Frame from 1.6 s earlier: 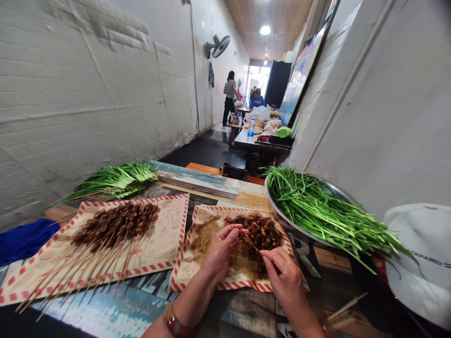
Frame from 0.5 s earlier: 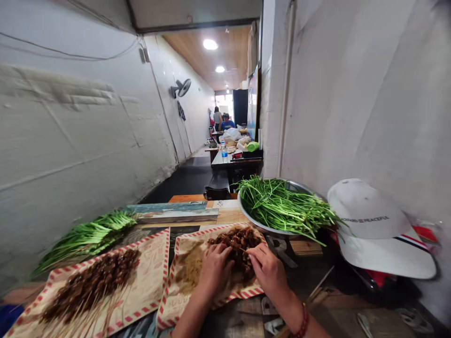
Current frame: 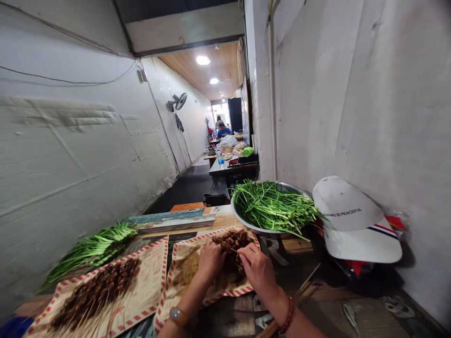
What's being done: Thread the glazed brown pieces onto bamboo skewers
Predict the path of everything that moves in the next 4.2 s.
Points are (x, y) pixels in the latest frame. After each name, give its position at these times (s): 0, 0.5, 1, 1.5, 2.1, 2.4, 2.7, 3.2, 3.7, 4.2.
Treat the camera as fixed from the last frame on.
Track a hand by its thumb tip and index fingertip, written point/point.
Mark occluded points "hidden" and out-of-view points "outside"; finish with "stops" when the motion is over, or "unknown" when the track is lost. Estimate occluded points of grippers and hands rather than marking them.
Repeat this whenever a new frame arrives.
bamboo skewer with glazed brown pieces: (233, 250) (233, 250) (233, 252) (234, 252) (234, 259) (234, 255) (233, 257) (234, 258) (234, 257) (227, 257)
glazed brown piece: hidden hidden (210, 245) (212, 245) (202, 251) (206, 248) stops
left hand: (223, 253)/(223, 252) (216, 254)/(221, 249) (212, 249)/(214, 243) (211, 249)/(213, 240) (200, 249)/(203, 245) (201, 247)/(206, 244) stops
right hand: (244, 254)/(236, 254) (244, 253)/(237, 254) (244, 255)/(237, 256) (244, 257)/(239, 258) (245, 261)/(242, 260) (245, 262)/(241, 258) stops

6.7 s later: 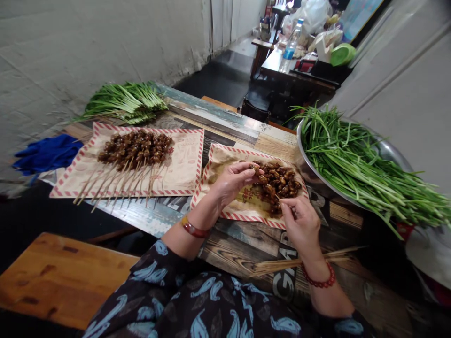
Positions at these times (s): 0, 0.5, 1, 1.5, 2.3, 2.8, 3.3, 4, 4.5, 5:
left hand: (257, 172)/(259, 169) (271, 187)/(272, 182) (270, 183)/(270, 184) (277, 197)/(280, 192) (262, 176)/(264, 170) (265, 178)/(268, 176) (250, 165)/(254, 155) (251, 165)/(254, 162) (250, 164)/(252, 156) (261, 174)/(264, 170)
right hand: (285, 204)/(280, 205) (285, 200)/(279, 201) (283, 202)/(280, 204) (282, 203)/(278, 206) (279, 205)/(276, 205) stops

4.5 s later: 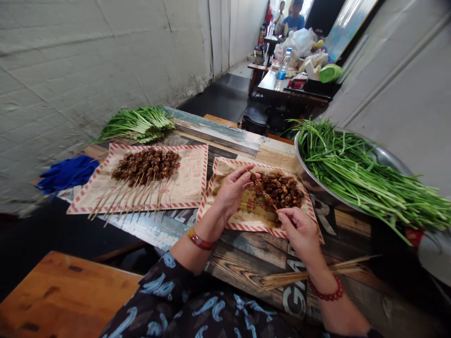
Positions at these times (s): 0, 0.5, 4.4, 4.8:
left hand: (253, 174)/(254, 167) (264, 184)/(267, 180) (265, 186)/(268, 180) (259, 182)/(263, 177)
right hand: (280, 214)/(277, 214) (281, 212)/(278, 213) (278, 239)/(282, 227) (282, 261)/(278, 242)

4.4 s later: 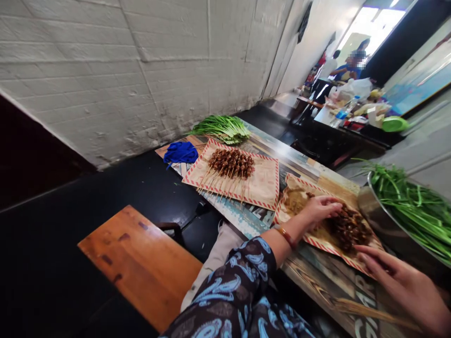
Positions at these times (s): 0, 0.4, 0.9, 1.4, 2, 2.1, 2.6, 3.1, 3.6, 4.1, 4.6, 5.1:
thin bamboo skewer: hidden hidden hidden hidden hidden (356, 257) (347, 250) (349, 251) (367, 257) (346, 242) (357, 260) (358, 246)
left hand: (344, 206)/(343, 202) (341, 201)/(340, 198) (343, 193)/(338, 191) (345, 197)/(336, 192) (362, 212)/(351, 209) (364, 213)/(352, 209) (364, 212)/(366, 216) (353, 206)/(374, 225) (348, 195)/(364, 210) (348, 196)/(369, 213) (323, 178)/(355, 193) (304, 170)/(336, 180)
right hand: (364, 258)/(359, 250) (355, 283)/(346, 264) (388, 286)/(373, 280) (360, 280)/(351, 284) (365, 266)/(350, 259) (362, 264)/(347, 258) (357, 254)/(346, 252) (349, 251)/(347, 253) (374, 264)/(370, 263) (347, 242)/(346, 240) (362, 266)/(365, 256) (407, 283)/(402, 276)

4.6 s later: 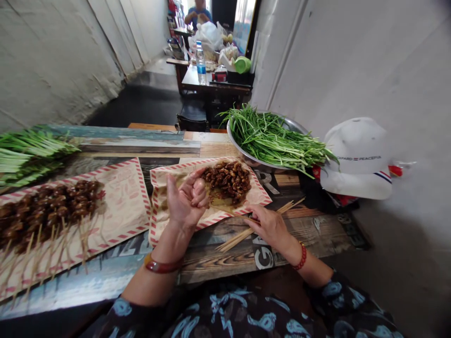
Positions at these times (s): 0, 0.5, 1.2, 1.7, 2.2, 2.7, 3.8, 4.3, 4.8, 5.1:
thin bamboo skewer: (243, 218) (242, 203) (221, 207) (245, 209) (239, 221) (238, 218) (251, 181) (231, 180) (230, 181) (231, 185)
left hand: (168, 174)/(203, 169) (147, 175)/(183, 167) (171, 176)/(200, 171) (148, 173)/(176, 166) (171, 166)/(184, 167) (225, 176)/(222, 173) (228, 183)/(230, 182) (219, 176)/(219, 171) (214, 177)/(215, 174) (215, 178)/(215, 174)
right hand: (248, 219)/(247, 209) (271, 208)/(269, 204) (220, 211)/(215, 210) (239, 211)/(238, 217) (243, 217)/(241, 225) (239, 215)/(235, 220) (257, 179)/(251, 179) (248, 190)/(235, 181) (247, 192)/(234, 183) (248, 193)/(234, 185)

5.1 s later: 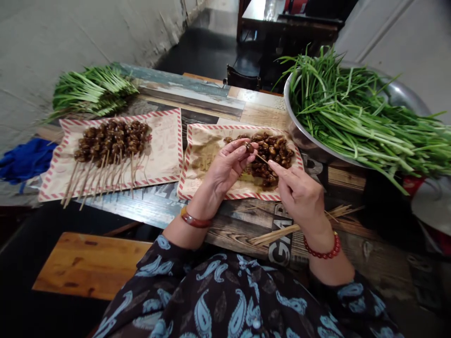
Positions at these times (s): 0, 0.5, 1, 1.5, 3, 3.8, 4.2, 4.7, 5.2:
thin bamboo skewer: (264, 161) (264, 159) (266, 161) (267, 162) (271, 161) (286, 168) (285, 165) (280, 165) (270, 163)
glazed brown piece: (250, 147) (251, 148) (253, 151) (259, 155) (267, 161) hidden hidden hidden (269, 163)
left hand: (248, 148)/(249, 142) (250, 149)/(250, 143) (253, 152)/(252, 144) (259, 157)/(258, 147) (263, 159)/(267, 157) (254, 157)/(255, 155) (236, 153)/(238, 151) (246, 158)/(246, 156) (250, 152)/(251, 147)
right hand: (283, 178)/(269, 162) (282, 177)/(269, 161) (283, 179)/(269, 162) (282, 178)/(269, 161) (277, 176)/(272, 155) (289, 170)/(289, 157) (292, 170)/(289, 159) (288, 172)/(284, 161) (283, 174)/(275, 164)

